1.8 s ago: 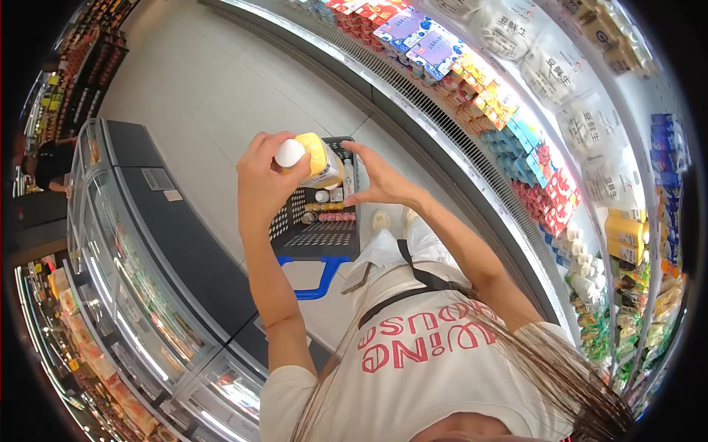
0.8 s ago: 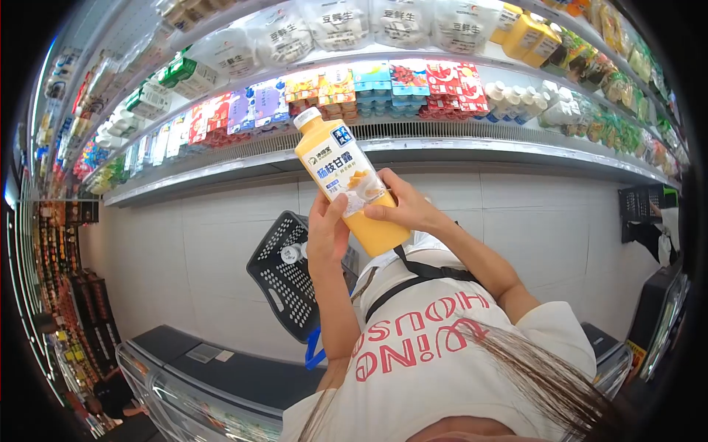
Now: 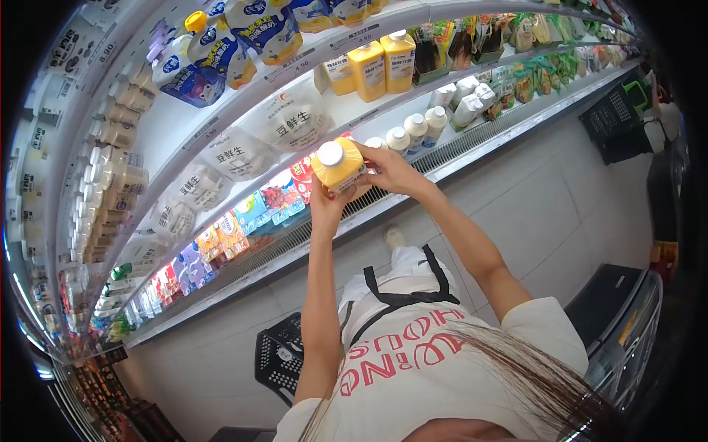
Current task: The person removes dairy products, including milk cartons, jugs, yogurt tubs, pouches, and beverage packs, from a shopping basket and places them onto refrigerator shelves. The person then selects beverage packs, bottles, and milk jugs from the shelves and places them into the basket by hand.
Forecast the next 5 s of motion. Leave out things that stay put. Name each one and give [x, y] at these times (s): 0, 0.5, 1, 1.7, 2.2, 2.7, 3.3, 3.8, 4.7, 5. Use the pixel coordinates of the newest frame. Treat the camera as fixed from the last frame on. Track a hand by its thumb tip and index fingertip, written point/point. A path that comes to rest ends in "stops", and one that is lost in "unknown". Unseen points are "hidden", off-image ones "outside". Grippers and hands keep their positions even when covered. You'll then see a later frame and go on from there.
yellow mango drink bottle: [338, 166] [344, 81] [342, 83] stops
black shopping basket with blue handle: [282, 356] [282, 356] [282, 356] [282, 356] [289, 379] [281, 387] [285, 389] [294, 381] [283, 382] [283, 382]
white strawberry yogurt tub: [295, 348] [295, 348] [295, 348] [295, 348] [295, 348] [295, 348] [295, 348] [295, 348] [284, 364] [253, 394]
left hand: [355, 188]/[333, 164] [354, 98]/[333, 80] [352, 96]/[330, 79] [350, 235]/[346, 227] [317, 366]/[316, 372] [315, 420]/[320, 424] [316, 428]/[322, 429] [312, 348]/[304, 356] [282, 369]/[279, 367] [243, 404]/[242, 385]
right hand: [357, 182]/[348, 143] [360, 91]/[363, 79] [356, 94]/[359, 81] [341, 155]/[341, 140] [324, 374]/[319, 374] [324, 365]/[324, 365] [324, 370]/[323, 370] [333, 382]/[330, 381] [306, 362]/[305, 356] [270, 406]/[249, 381]

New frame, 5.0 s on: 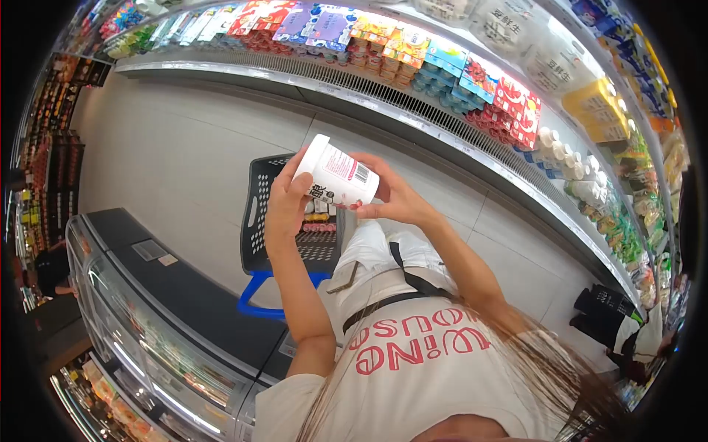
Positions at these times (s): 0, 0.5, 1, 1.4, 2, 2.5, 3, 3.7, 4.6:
white strawberry yogurt tub: [337, 175] [411, 134] [540, 98] [631, 88] hidden hidden hidden hidden hidden
white blueberry yogurt tub: [274, 183] [274, 183] [274, 183] [274, 183] [274, 183] [274, 183] [274, 183] [274, 183] [290, 176]
left hand: [307, 175]/[311, 153] [359, 120]/[388, 107] [528, 95]/[509, 64] [632, 92]/[611, 62] unknown
right hand: [358, 211]/[354, 154] [443, 175]/[419, 132] [540, 135]/[528, 104] [624, 116]/[619, 92] unknown

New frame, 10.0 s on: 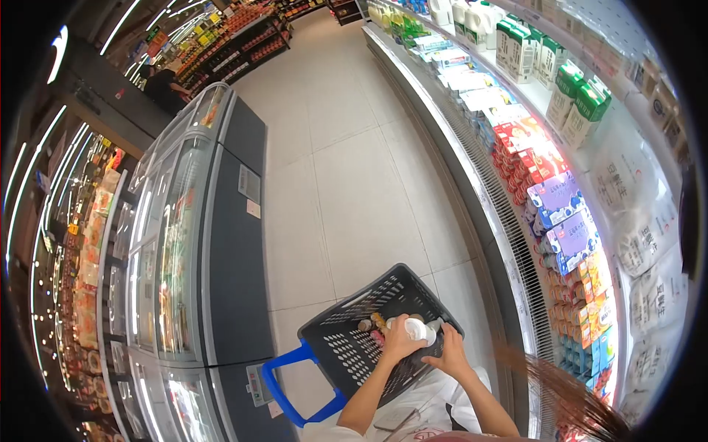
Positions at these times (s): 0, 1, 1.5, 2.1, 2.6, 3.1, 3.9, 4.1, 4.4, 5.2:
black shopping basket with blue handle: [376, 337] [386, 334] [405, 293] [419, 205] [423, 157] [423, 157] [423, 157] [423, 157] [402, 155] [361, 141]
white yogurt tub with yellow print: [416, 331] [662, 344] hidden hidden hidden hidden hidden hidden hidden hidden
left hand: [424, 343]/[408, 315] [298, 401]/[295, 388] [348, 348]/[343, 340] [383, 221]/[373, 221] [585, 90]/[585, 82] unknown

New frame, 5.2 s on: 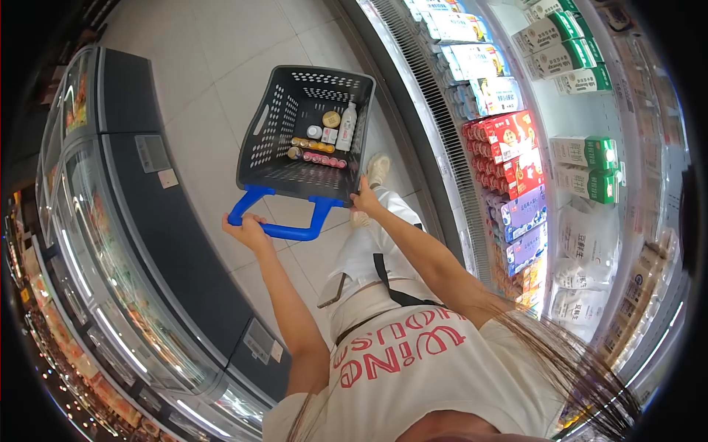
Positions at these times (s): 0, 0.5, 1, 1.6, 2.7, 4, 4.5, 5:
black shopping basket with blue handle: [308, 133] [271, 92] [275, 77] stops
beige drink bottle with blue label and gold cap: [294, 152] [294, 152] [275, 149] [281, 130] [531, 67] hidden hidden hidden
left hand: [248, 215]/[228, 212] [199, 171]/[180, 171] [275, 127]/[267, 121] [255, 99]/[253, 97] [624, 98]/[619, 94] unknown
right hand: [353, 196]/[360, 175] [317, 132]/[323, 135] [322, 111]/[333, 115] [324, 96]/[331, 89] [650, 147]/[636, 118] unknown

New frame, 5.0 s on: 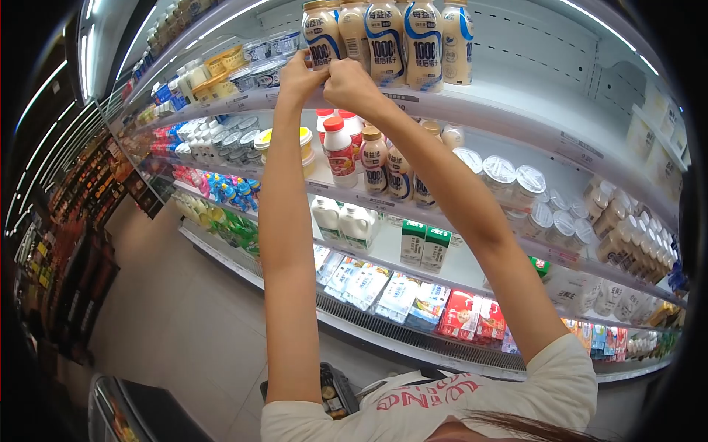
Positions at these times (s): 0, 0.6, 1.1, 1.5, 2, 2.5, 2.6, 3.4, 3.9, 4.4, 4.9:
black shopping basket with blue handle: [332, 392] [304, 419] [306, 419] [273, 400] [226, 357] [214, 331] [209, 323] [188, 313] [218, 333] stops
beige drink bottle with blue label and gold cap: [322, 38] [344, 51] [344, 51] [344, 51] [344, 51] [344, 51] [344, 51] hidden hidden hidden hidden
white bottle with green label: [320, 406] [320, 406] [320, 406] [320, 406] [320, 406] [320, 406] [320, 406] [320, 406] [320, 406] [247, 347] [219, 326]
left hand: [334, 67]/[309, 51] [289, 437]/[277, 438] outside outside [213, 402]/[202, 407] [184, 368]/[177, 371] [183, 345]/[176, 347] [156, 346]/[149, 344] [226, 339]/[226, 341] [233, 331]/[228, 327] [188, 302]/[190, 303]
right hand: [330, 81]/[332, 79] [396, 334]/[391, 323] [378, 378]/[373, 374] [347, 358]/[343, 356] [361, 349]/[364, 350] [310, 324]/[315, 324] [303, 315]/[308, 315] [275, 317]/[280, 319] [292, 335]/[295, 339] [315, 359]/[317, 363] [298, 332]/[300, 334]

